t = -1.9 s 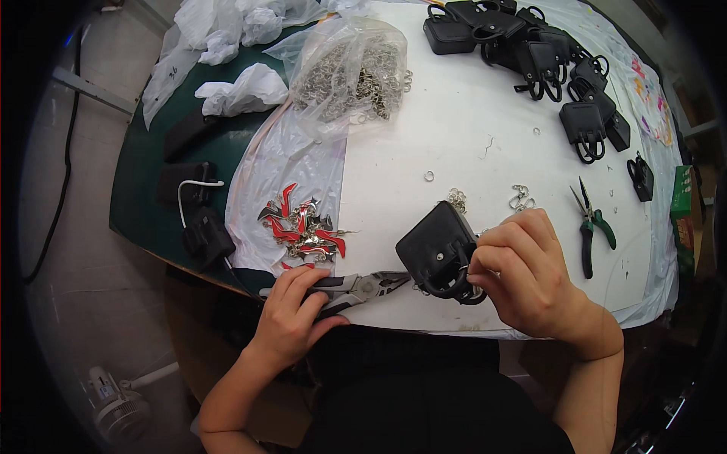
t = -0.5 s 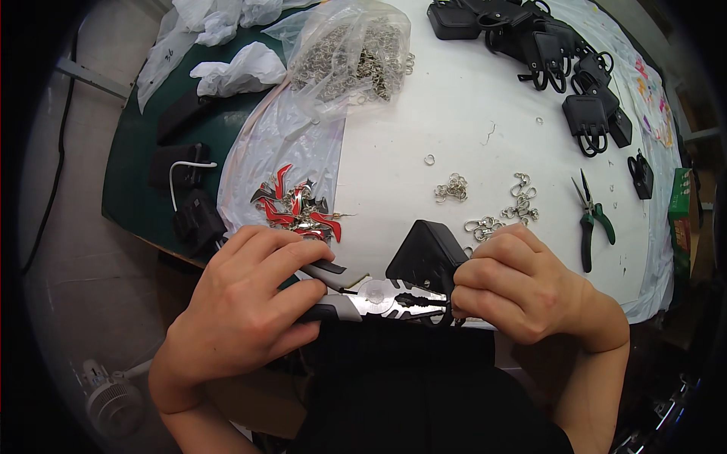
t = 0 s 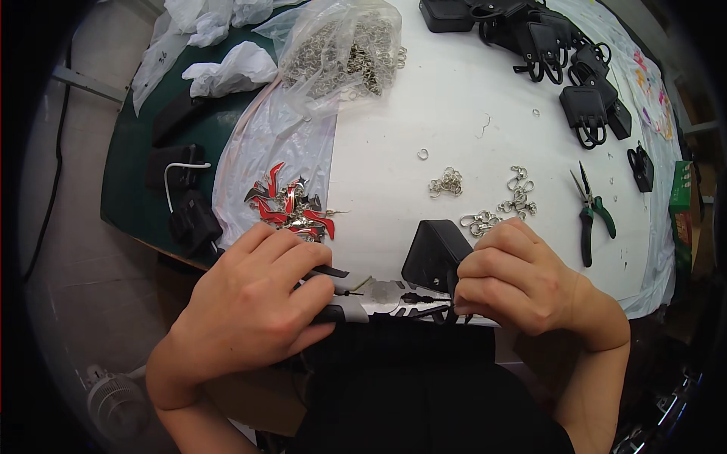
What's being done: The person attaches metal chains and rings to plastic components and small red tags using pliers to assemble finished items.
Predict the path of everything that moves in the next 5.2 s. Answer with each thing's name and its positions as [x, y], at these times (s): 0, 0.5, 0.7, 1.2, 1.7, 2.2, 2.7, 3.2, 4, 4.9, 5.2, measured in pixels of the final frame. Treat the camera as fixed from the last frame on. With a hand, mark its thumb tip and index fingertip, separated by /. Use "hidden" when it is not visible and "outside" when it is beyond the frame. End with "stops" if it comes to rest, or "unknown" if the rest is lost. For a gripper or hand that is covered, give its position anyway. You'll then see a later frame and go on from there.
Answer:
gray-handled combination pliers: [366, 297] [317, 269] [313, 267] [306, 289] [304, 289] [309, 282] [355, 287] [316, 296] stops
green-handled needle-nose pliers: [592, 208] [590, 208] [596, 212] [498, 287] [495, 294] [495, 286] [541, 264] [520, 262] [604, 204] stops
black mini handbag: [437, 261] [403, 230] [400, 227] [393, 253] [388, 248] [391, 244] [453, 230] [412, 260] [208, 347] hidden hidden
red high-heel charm with chain: hidden [434, 234] [432, 230] [433, 262] [431, 259] [433, 251] [498, 236] [432, 265] [233, 315] hidden hidden
small silver jump ring: [423, 153] [423, 153] [423, 153] [423, 153] [423, 153] [423, 153] [423, 153] [423, 153] [420, 149] [556, 170] [554, 174]
left hand: [308, 327]/[305, 297] [288, 298]/[294, 243] [286, 296]/[284, 245] [288, 309]/[279, 264] [282, 299]/[280, 257] [289, 306]/[287, 250] [364, 306]/[351, 272] [407, 265]/[398, 235] [207, 356]/[208, 331] unknown
right hand: [460, 307]/[467, 286] [580, 229]/[606, 201] [590, 232]/[608, 207] [514, 306]/[532, 241] [489, 331]/[512, 267] [488, 323]/[509, 259] [528, 298]/[549, 242] [516, 291]/[532, 239] [423, 162]/[424, 149] [555, 173]/[553, 166] [548, 177]/[548, 172]

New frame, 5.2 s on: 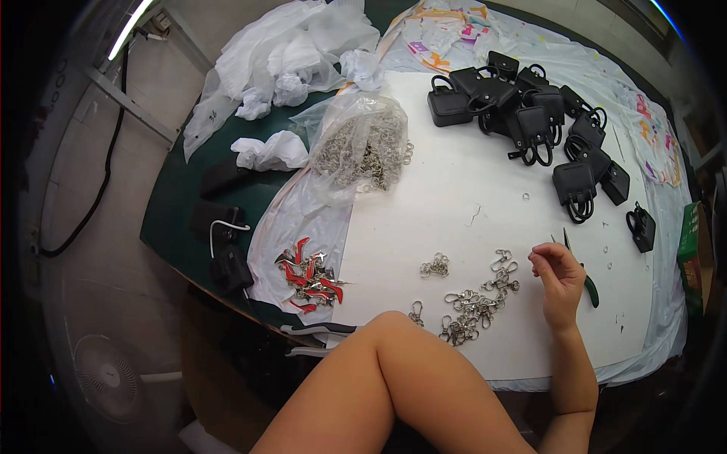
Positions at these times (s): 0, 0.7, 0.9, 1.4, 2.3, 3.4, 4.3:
black mini handbag: [574, 185] [574, 185] [574, 185] [574, 185] [574, 185] [531, 255] [379, 340]
silver clasp with chain: hidden hidden hidden hidden [497, 272] [550, 296] [457, 332]
small silver jump ring: [532, 254] [540, 251] [556, 241] [553, 247] [519, 272] [567, 284] [421, 350]
right hand: [533, 256]/[534, 251] [540, 254]/[540, 249] [553, 245]/[555, 237] [543, 254]/[544, 246] [511, 282]/[509, 275] [552, 287]/[549, 283] [429, 355]/[432, 344]

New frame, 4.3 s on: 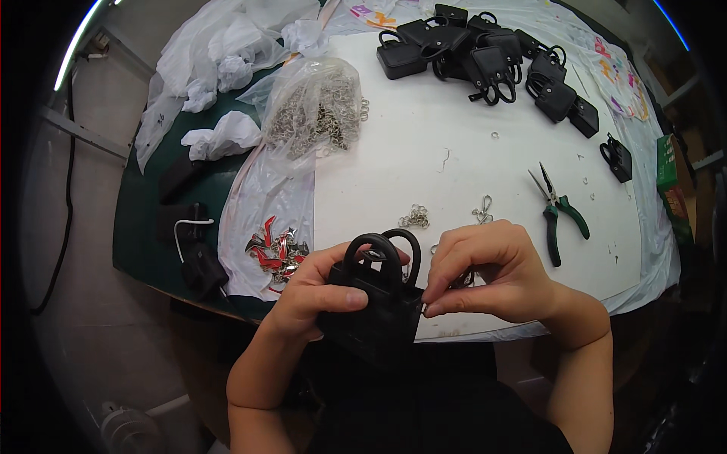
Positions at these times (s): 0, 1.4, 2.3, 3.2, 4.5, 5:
gray-handled combination pliers: hidden [316, 329] [327, 313] [308, 314] [300, 315] [310, 320]
green-handled needle-nose pliers: [557, 205] [557, 205] [552, 205] [454, 295] [445, 291] [453, 289]
black mini handbag: [373, 309] [391, 275] [381, 289] [354, 285] [349, 291] [355, 293]
silver clasp with chain: [457, 281] [424, 300] [417, 296] [386, 300] hidden hidden
small silver jump ring: [424, 308] [419, 287] [397, 300] [370, 307] [365, 296] [376, 302]
left hand: [357, 302]/[393, 249] [300, 346]/[275, 334] [295, 330]/[279, 306] [281, 321]/[271, 290] [266, 316]/[253, 288] [282, 323]/[266, 297]
right hand: [432, 315]/[433, 301] [416, 283]/[427, 275] [533, 225]/[553, 181] [470, 312]/[471, 256] [456, 325]/[457, 260] [469, 313]/[472, 253]

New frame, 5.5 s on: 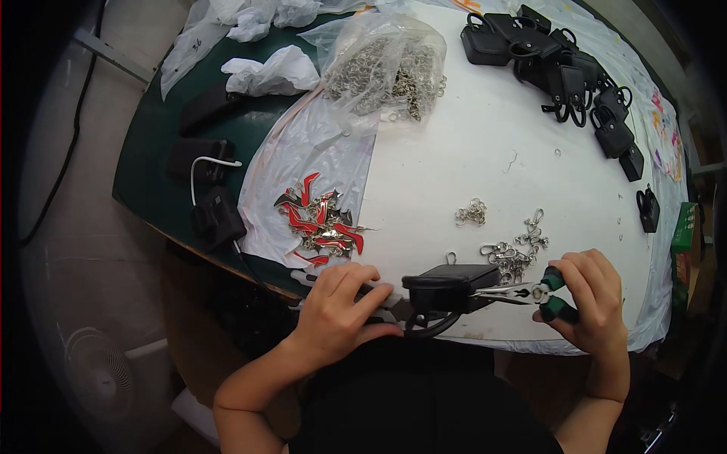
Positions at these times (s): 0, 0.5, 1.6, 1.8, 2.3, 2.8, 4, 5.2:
gray-handled combination pliers: [369, 300] [389, 309] stops
green-handled needle-nose pliers: [542, 293] [595, 243] hidden hidden [598, 243] stops
black mini handbag: [450, 288] [408, 232] [408, 231] [408, 231] [408, 231] [408, 231] [408, 231] [420, 237]
high-heel and star charm with chain: hidden hidden hidden hidden hidden [327, 224] [393, 272] hidden
small silver jump ring: [557, 151] [557, 151] [559, 151] [550, 153] [507, 190] [510, 216] [406, 247] [435, 238]
left hand: [385, 323]/[386, 284] [393, 247]/[392, 212] [311, 225]/[310, 211] [310, 218]/[308, 201] [351, 149]/[345, 135] [321, 226]/[326, 213] [377, 297]/[368, 280] [423, 275]/[410, 252]
right hand: [533, 315]/[558, 263] [586, 260]/[608, 236] [557, 155]/[557, 144] [556, 156]/[555, 153] [513, 197]/[506, 187] [517, 224]/[509, 213] [414, 258]/[411, 242] [446, 235]/[441, 225]

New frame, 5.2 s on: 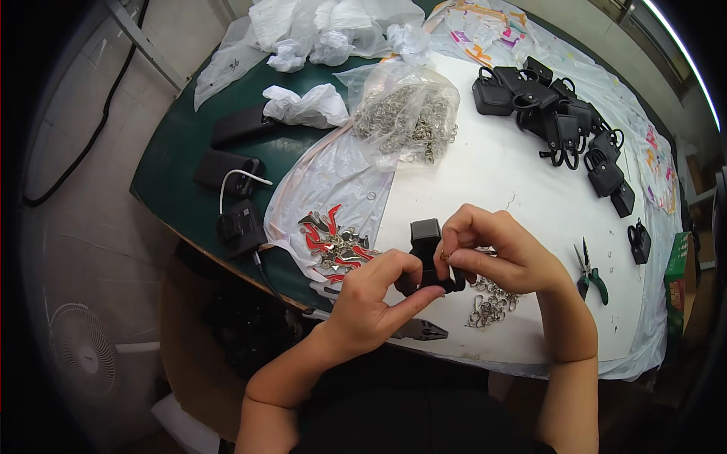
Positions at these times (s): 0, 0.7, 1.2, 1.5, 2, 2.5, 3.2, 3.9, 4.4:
gray-handled combination pliers: [407, 328] [407, 328] [407, 328] [407, 328] [407, 328] [407, 328] [391, 319] [378, 319] [403, 328]
black mini handbag: [429, 259] [421, 309] [424, 308] [433, 310] [424, 286] [423, 289] [441, 286] [486, 293] [470, 297]
small silver jump ring: [443, 258] [440, 298] [437, 288] [441, 291] [439, 284] [438, 289] [456, 308] [502, 322] [482, 336]
left hand: [430, 292]/[421, 271] [422, 288]/[422, 265] [422, 293]/[418, 271] [440, 305]/[435, 282] [423, 286]/[421, 265] [423, 299]/[426, 286] [397, 345]/[382, 320] [368, 337]/[348, 319] [369, 343]/[353, 317]
right hand: [452, 256]/[449, 247] [448, 303]/[450, 294] [438, 298]/[439, 281] [439, 301]/[446, 285] [444, 297]/[442, 278] [446, 292]/[452, 288] [462, 312]/[470, 302] [500, 325]/[514, 319] [491, 337]/[496, 331]

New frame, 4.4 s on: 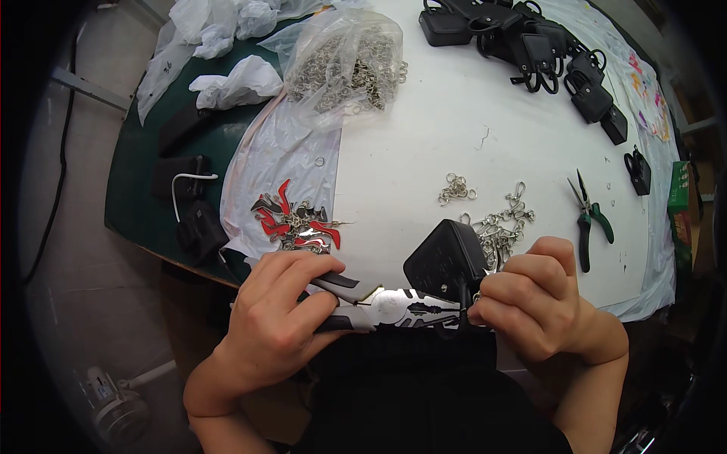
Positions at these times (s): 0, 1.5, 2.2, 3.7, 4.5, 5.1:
gray-handled combination pliers: [377, 309] [333, 294] [334, 296] [356, 286] stops
green-handled needle-nose pliers: [590, 212] [539, 282] [499, 294] [526, 284] [598, 204] [598, 204]
black mini handbag: [446, 264] [412, 263] [402, 264] [428, 264] [384, 248] [250, 287]
high-heel and star charm with chain: hidden [443, 279] [442, 271] [476, 268] [414, 244] hidden
small silver jump ring: [469, 308] [420, 303] [423, 300] [453, 309] hidden hidden
left hand: [346, 328]/[318, 306] [301, 300]/[299, 267] [293, 297]/[297, 260] [402, 334]/[380, 314] [381, 262]/[372, 231] [291, 318]/[276, 275]
right hand: [482, 307]/[485, 300] [534, 294]/[543, 240] [489, 314]/[514, 267] [501, 292]/[530, 252] [536, 216]/[544, 185] [522, 180]/[519, 178]

